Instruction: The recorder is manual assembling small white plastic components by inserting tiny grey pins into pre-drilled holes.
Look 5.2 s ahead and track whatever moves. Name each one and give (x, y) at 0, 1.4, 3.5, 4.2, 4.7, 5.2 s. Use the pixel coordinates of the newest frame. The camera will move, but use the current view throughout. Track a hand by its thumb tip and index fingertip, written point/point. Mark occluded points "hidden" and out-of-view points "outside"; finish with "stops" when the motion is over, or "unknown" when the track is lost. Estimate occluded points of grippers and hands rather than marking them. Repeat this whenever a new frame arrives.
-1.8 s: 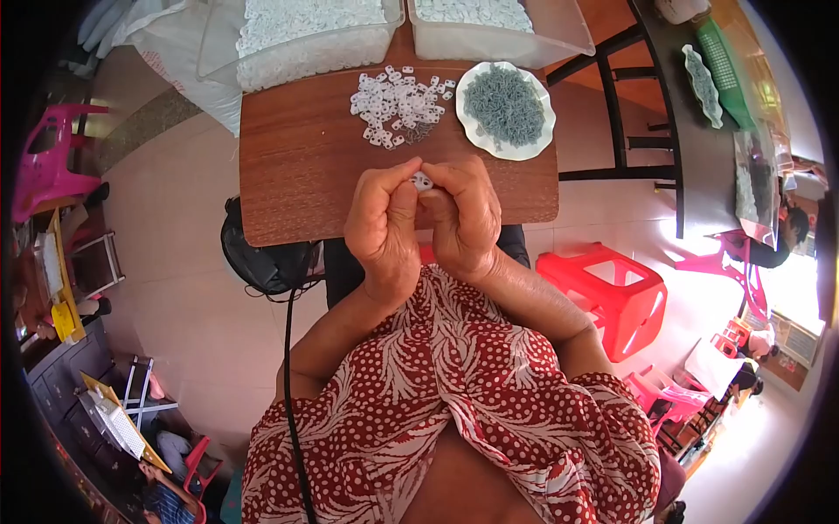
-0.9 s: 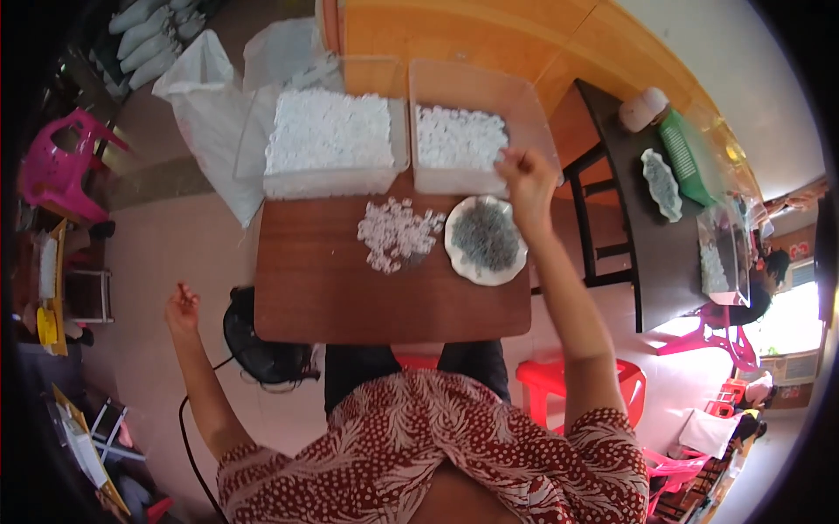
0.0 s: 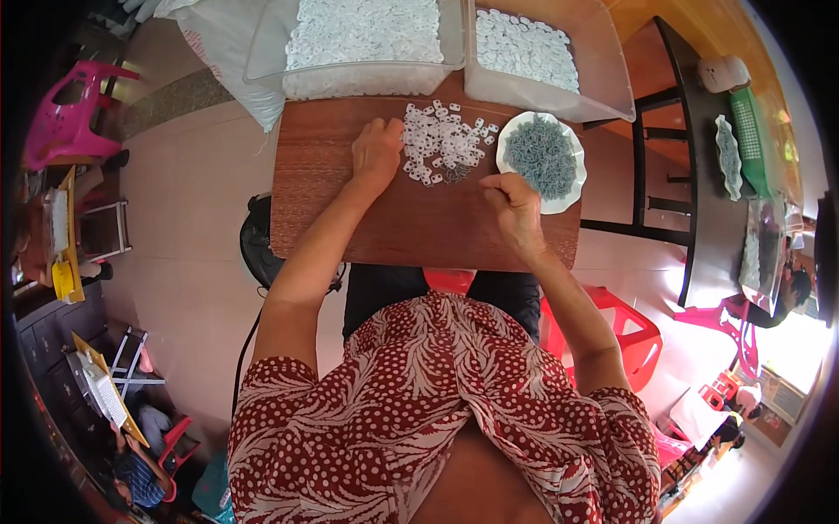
small white plastic piece with holes: hidden (415, 219) hidden (439, 226) (449, 241) (447, 244)
tiny grey pin: hidden hidden hidden (453, 216) (456, 244) (453, 242)
left hand: (399, 143)/(398, 133) (412, 211)/(413, 213) unknown
right hand: (490, 191)/(486, 183) (453, 186)/(448, 181) (478, 197)/(478, 189) (461, 221)/(466, 213) (465, 249)/(465, 239) (463, 249)/(465, 234)

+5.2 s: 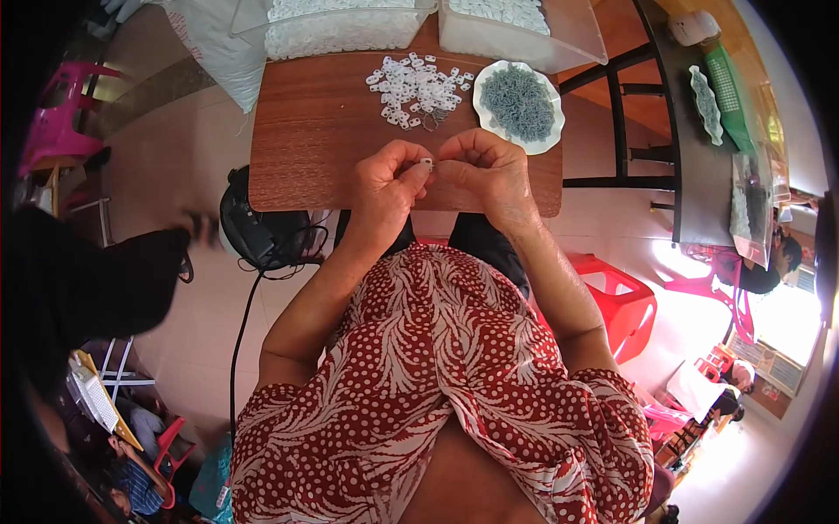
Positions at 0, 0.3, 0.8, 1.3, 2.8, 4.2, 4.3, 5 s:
small white plastic piece with holes: (426, 162) (424, 163) (424, 163) (421, 164) (383, 153) (367, 151) (367, 150) (393, 132)
left hand: (428, 161)/(433, 160) (425, 163)/(429, 163) (427, 164)/(429, 163) (420, 165)/(422, 161) (381, 151)/(385, 152) (366, 148)/(369, 149) (366, 148)/(369, 148) (394, 131)/(396, 130)
right hand: (443, 169)/(444, 153) (441, 168)/(442, 154) (442, 167)/(443, 154) (434, 165)/(435, 154) (430, 114)/(426, 110) (405, 94)/(396, 89) (403, 94)/(396, 89) (419, 121)/(417, 110)

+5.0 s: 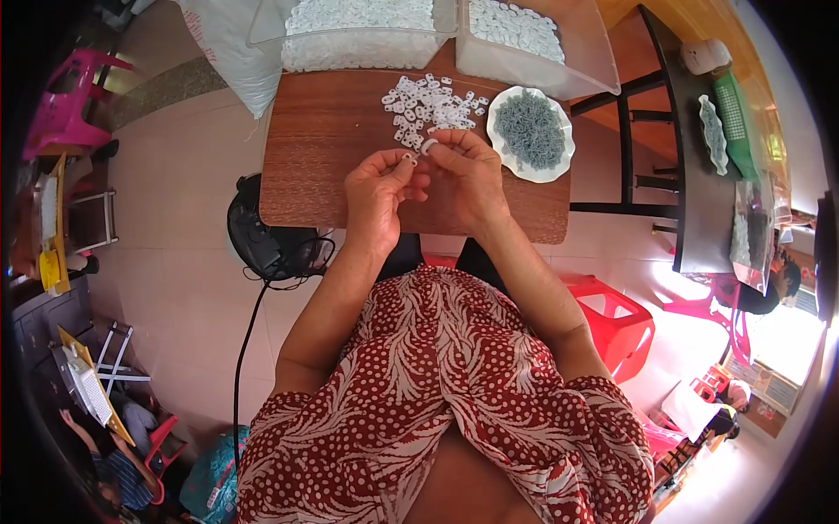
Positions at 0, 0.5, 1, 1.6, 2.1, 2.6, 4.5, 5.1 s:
small white plastic piece with holes: (409, 159) (408, 166) (419, 176) (423, 182) (424, 185) (425, 187) stops
white oval plastic shell with holes: (429, 145) (435, 169) (441, 170) (442, 171) (437, 175) stops
left hand: (410, 158)/(412, 156) (407, 166)/(412, 164) (419, 175)/(422, 172) (425, 182)/(429, 176) (426, 184)/(430, 178) (427, 187)/(431, 179) (416, 181)/(425, 168) (425, 187)/(427, 166)
right hand: (435, 148)/(433, 137) (441, 175)/(443, 164) (453, 175)/(444, 160) (448, 178)/(446, 161) (443, 181)/(441, 167) (441, 184)/(440, 172) (436, 190)/(437, 168) (440, 193)/(441, 170)

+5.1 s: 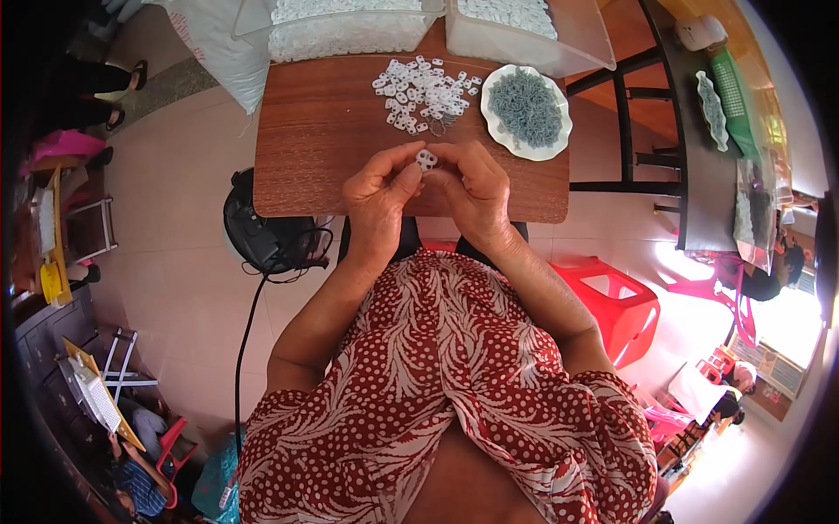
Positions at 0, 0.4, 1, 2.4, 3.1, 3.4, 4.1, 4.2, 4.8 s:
small white plastic piece with holes: (425, 162) (424, 163) (424, 159) (414, 144) (409, 147) (402, 142) (410, 140) stops
white oval plastic shell with holes: (426, 159) (427, 159) (425, 156) (416, 141) (411, 146) (402, 140) (410, 138) stops
left hand: (418, 166)/(420, 144) (422, 168)/(424, 146) (414, 161)/(418, 142) (403, 148)/(409, 132) (395, 152)/(402, 136) (384, 146)/(393, 134) (397, 148)/(404, 130) stops
right hand: (435, 172)/(435, 148) (434, 171)/(435, 149) (432, 167)/(433, 146) (421, 155)/(424, 131) (417, 148)/(420, 129) (411, 149)/(411, 130) (418, 148)/(419, 127) (423, 145)/(420, 126) (405, 151)/(417, 130)

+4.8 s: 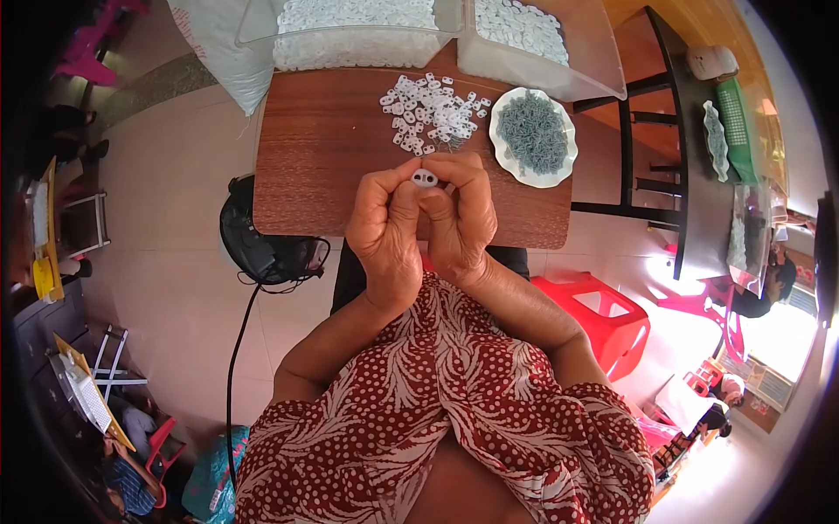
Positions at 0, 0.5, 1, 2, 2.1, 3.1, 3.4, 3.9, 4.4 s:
small white plastic piece with holes: (423, 178) (413, 177) (400, 170) hidden hidden hidden hidden hidden hidden
white oval plastic shell with holes: (423, 177) (413, 176) (400, 170) hidden hidden hidden hidden hidden hidden
left hand: (409, 188)/(417, 171) (398, 183)/(407, 172) (388, 177)/(398, 169) (407, 107)/(397, 100) (407, 108)/(396, 101) (408, 146)/(404, 118) (418, 155)/(417, 125) (364, 136)/(362, 122) (374, 100)/(379, 90)
right hand: (419, 187)/(433, 168) (415, 183)/(423, 171) (412, 172)/(412, 163) (534, 36)/(536, 29) (531, 37)/(533, 29) (437, 140)/(431, 129) (435, 148)/(432, 145) (562, 47)/(554, 47) (487, 116)/(483, 110)

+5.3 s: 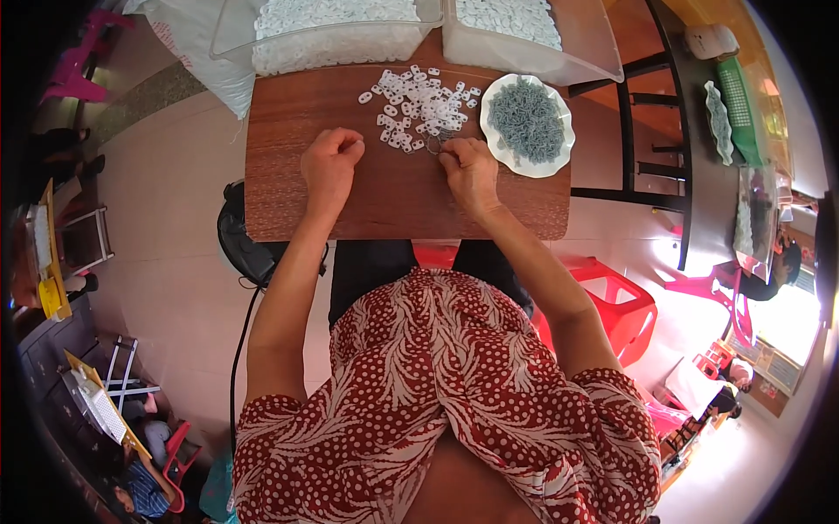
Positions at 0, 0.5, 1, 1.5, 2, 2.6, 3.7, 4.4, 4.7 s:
small white plastic piece with holes: hidden hidden hidden hidden hidden hidden (391, 197) (400, 189) (413, 193)
tiny grey pin: hidden hidden hidden hidden hidden hidden hidden (423, 174) (421, 192)
left hand: (359, 143)/(356, 136) (372, 182)/(372, 180) (383, 185)/(382, 183) (388, 192)/(387, 191) (390, 192)/(389, 191) (390, 195)/(390, 194) (391, 193)/(391, 193) (396, 185)/(398, 184) (410, 192)/(414, 189)
right hand: (446, 154)/(447, 148) (432, 152)/(434, 147) (434, 145)/(437, 142) (442, 150)/(441, 147) (444, 145)/(447, 143) (442, 149)/(450, 147) (435, 153)/(435, 150) (429, 178)/(430, 171) (431, 196)/(427, 187)

